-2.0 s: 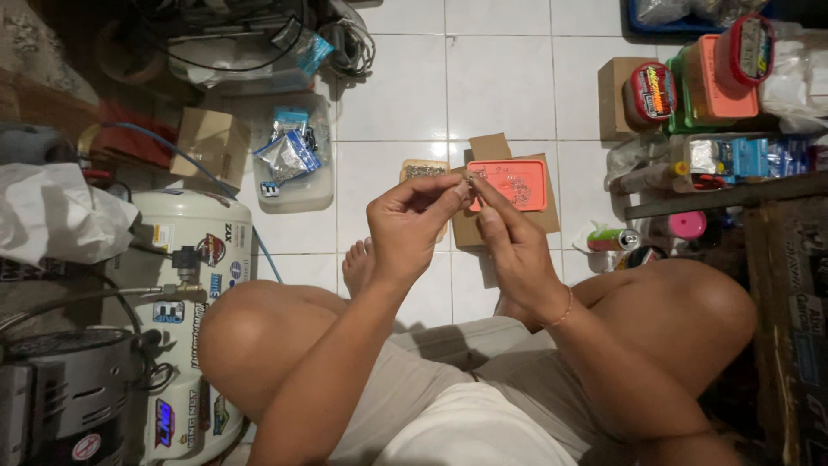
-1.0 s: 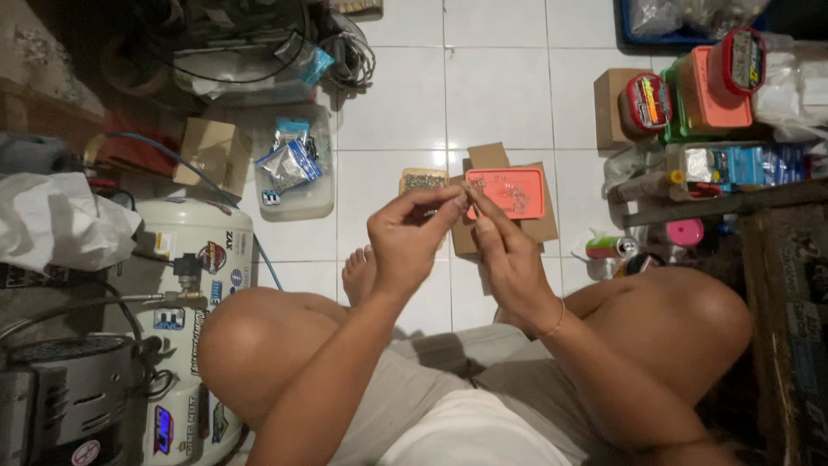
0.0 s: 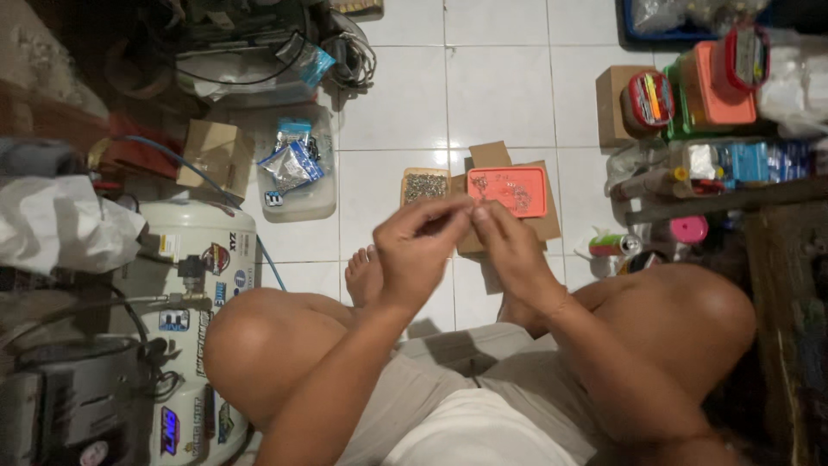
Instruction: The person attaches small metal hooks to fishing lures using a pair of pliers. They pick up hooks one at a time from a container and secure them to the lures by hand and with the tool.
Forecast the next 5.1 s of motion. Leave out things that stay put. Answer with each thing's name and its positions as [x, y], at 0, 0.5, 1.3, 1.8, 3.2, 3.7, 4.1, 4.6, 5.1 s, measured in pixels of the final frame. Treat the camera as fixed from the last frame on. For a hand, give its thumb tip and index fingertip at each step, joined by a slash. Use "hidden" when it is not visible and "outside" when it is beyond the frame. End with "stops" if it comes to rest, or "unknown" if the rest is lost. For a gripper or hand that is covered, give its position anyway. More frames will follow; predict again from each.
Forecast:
black-handled pliers: [484, 226] [491, 236] [477, 220] [475, 213] [477, 235] [474, 229] [482, 235] [469, 213] [555, 160]
small metal hook and ring piece: [475, 203] [466, 195] [467, 201] [464, 192] [459, 194] [460, 193] [463, 193] [464, 201] [448, 190]
left hand: [469, 208]/[467, 200] [460, 203]/[450, 188] [462, 215]/[451, 201] [462, 206]/[454, 196] [456, 199]/[448, 184] [458, 198]/[448, 185] [459, 200]/[451, 187] [455, 209]/[454, 200] [444, 197]/[445, 186]
right hand: [474, 210]/[466, 220] [500, 219]/[478, 183] [495, 236]/[476, 201] [485, 224]/[466, 190] [480, 212]/[463, 234] [479, 213]/[467, 234] [486, 213]/[466, 237] [476, 223]/[473, 231] [561, 166]/[547, 176]

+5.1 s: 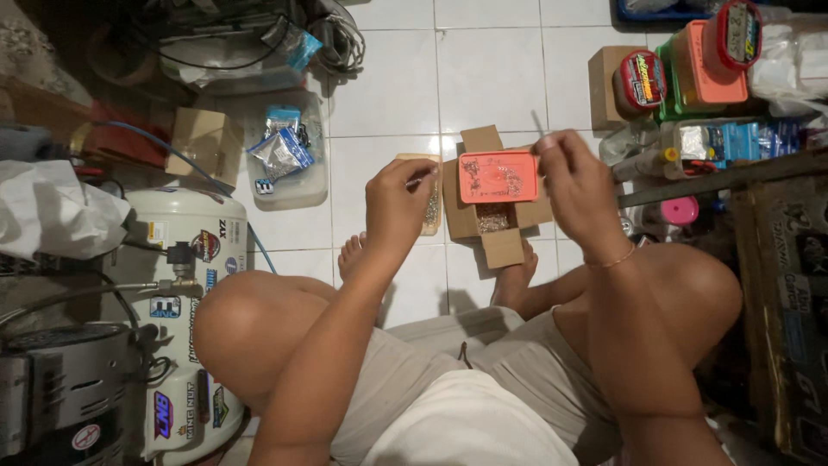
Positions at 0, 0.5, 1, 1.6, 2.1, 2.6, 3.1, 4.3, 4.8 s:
black-handled pliers: [542, 135] [556, 140] [523, 180] [509, 177] [496, 184] [499, 151] [481, 169] [471, 226] [468, 226]
small metal hook and ring piece: [436, 168] hidden hidden hidden hidden hidden [442, 155] [450, 177] [452, 180]
left hand: [432, 176]/[433, 165] [429, 165]/[429, 156] [457, 171]/[455, 159] [455, 167]/[454, 155] [457, 174]/[454, 165] [447, 166]/[445, 156] [437, 164]/[434, 152] [454, 182]/[453, 166] [445, 184]/[441, 170]
right hand: [548, 140]/[535, 152] [543, 134]/[543, 145] [516, 183]/[517, 179] [505, 182]/[508, 180] [496, 191]/[499, 188] [484, 153]/[493, 155] [443, 163]/[446, 157] [473, 194]/[450, 241] [472, 195]/[449, 240]

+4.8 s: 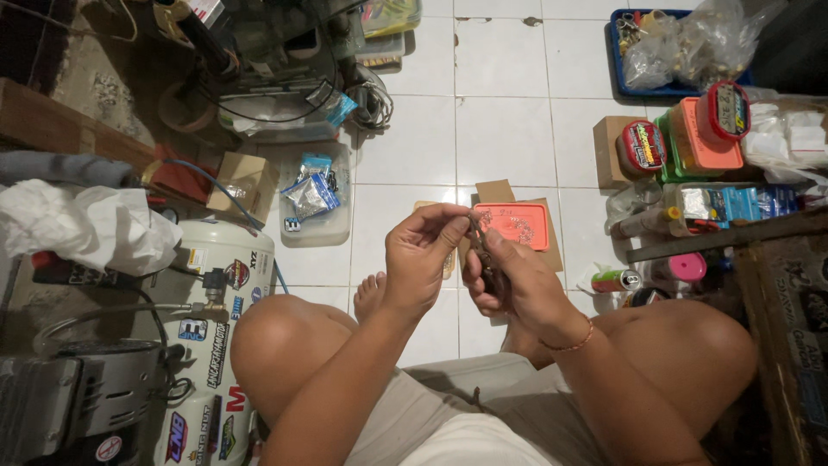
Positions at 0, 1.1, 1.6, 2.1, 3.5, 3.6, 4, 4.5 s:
black-handled pliers: [488, 259] [496, 232] [497, 232] [513, 223] [506, 214] [510, 211] [512, 205] [512, 160]
left hand: [469, 220]/[466, 209] [431, 193]/[429, 177] [440, 194]/[437, 178] [440, 196]/[439, 181] [441, 197]/[441, 182] [440, 196]/[441, 181] [437, 196]/[436, 183] [419, 186]/[431, 198]
right hand: [491, 232]/[470, 271] [490, 243]/[490, 230] [489, 234]/[492, 233] [491, 226]/[495, 227] [497, 215]/[499, 218] [498, 212]/[502, 213] [495, 210]/[500, 210] [483, 166]/[477, 165]

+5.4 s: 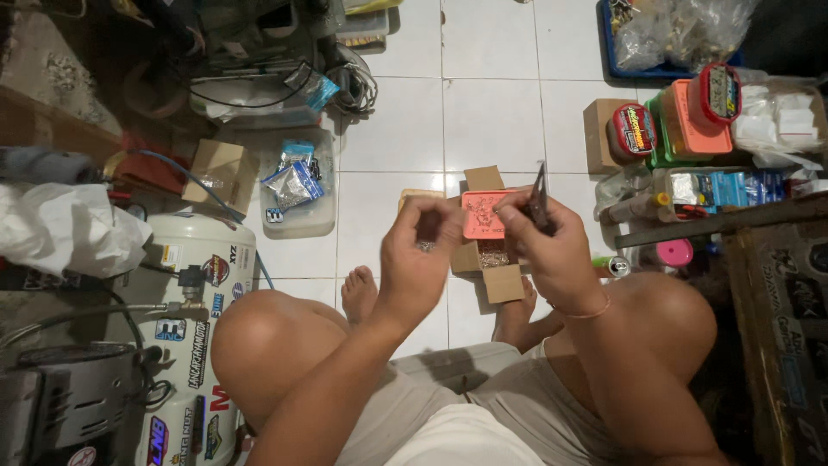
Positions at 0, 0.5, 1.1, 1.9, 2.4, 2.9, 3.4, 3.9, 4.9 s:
black-handled pliers: [538, 205] [534, 218] [521, 207] [471, 220] [469, 221] [471, 221] [472, 237] [464, 222] [476, 247]
small metal hook and ring piece: [494, 211] [488, 212] [484, 214] [460, 205] [457, 205] [459, 197] [458, 202] [459, 208] [453, 203]
left hand: [461, 213]/[454, 210] [484, 223]/[483, 192] [480, 221]/[481, 204] [461, 211]/[452, 199] [457, 213]/[448, 202] [454, 204]/[448, 193] [452, 207]/[447, 195] [453, 212]/[451, 202] [450, 204]/[443, 195]
right hand: [503, 211]/[500, 207] [498, 211]/[499, 206] [492, 213]/[493, 210] [483, 230]/[466, 202] [472, 229]/[456, 194] [481, 223]/[469, 189] [478, 221]/[458, 245] [468, 229]/[468, 232] [477, 221]/[458, 245]

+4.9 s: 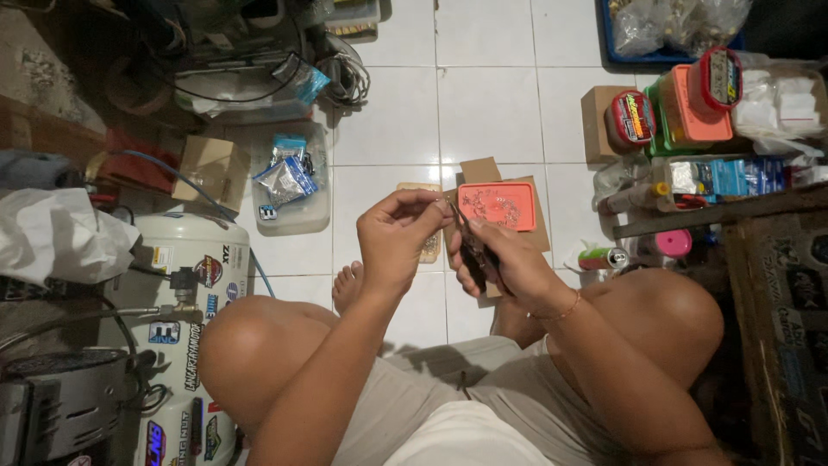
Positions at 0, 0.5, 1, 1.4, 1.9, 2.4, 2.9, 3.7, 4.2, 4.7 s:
black-handled pliers: [472, 247] [479, 242] [476, 244] [472, 247] [460, 222] [482, 212] [506, 201] [514, 196] [544, 168] [517, 214]
left hand: [445, 204]/[437, 195] [447, 208]/[441, 197] [446, 211]/[442, 201] [442, 210]/[438, 199] [448, 220]/[448, 210] [435, 206]/[434, 196] [438, 205]/[434, 193] [424, 216]/[425, 204] [438, 211]/[441, 203] [434, 212]/[437, 203]
right hand: [472, 221]/[454, 245] [481, 214]/[463, 245] [473, 216]/[454, 248] [467, 219]/[452, 257] [465, 228]/[468, 244] [482, 212]/[472, 229] [514, 194]/[495, 210] [508, 195]/[497, 205] [545, 138]/[527, 141] [511, 217]/[514, 215]

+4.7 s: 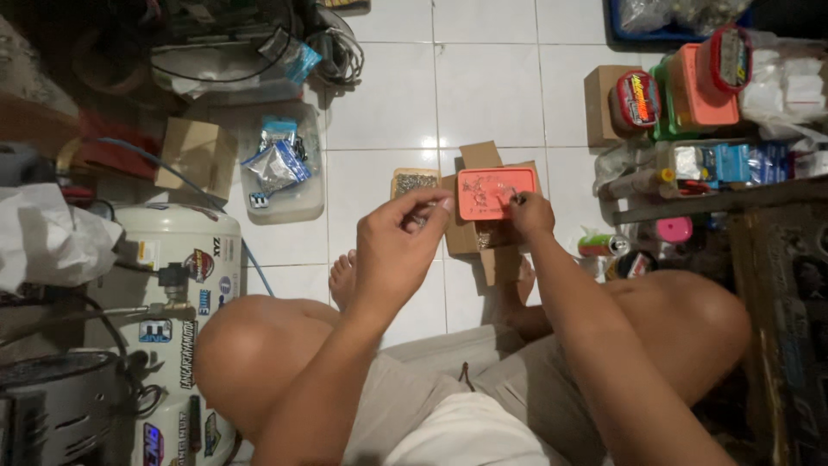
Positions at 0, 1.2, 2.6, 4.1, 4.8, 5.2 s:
black-handled pliers: [517, 199] [505, 204] [487, 195] [479, 240] [472, 246] [471, 244]
small metal hook and ring piece: [452, 198] [452, 199] [470, 197] [467, 200] stops
left hand: [445, 208]/[448, 199] [442, 207]/[447, 199] [463, 210]/[466, 197] [455, 203]/[453, 193] stops
right hand: [512, 202]/[515, 200] [505, 207]/[505, 204] [486, 211]/[485, 185] [486, 227]/[456, 254] [476, 234]/[451, 251] [477, 232]/[452, 254]

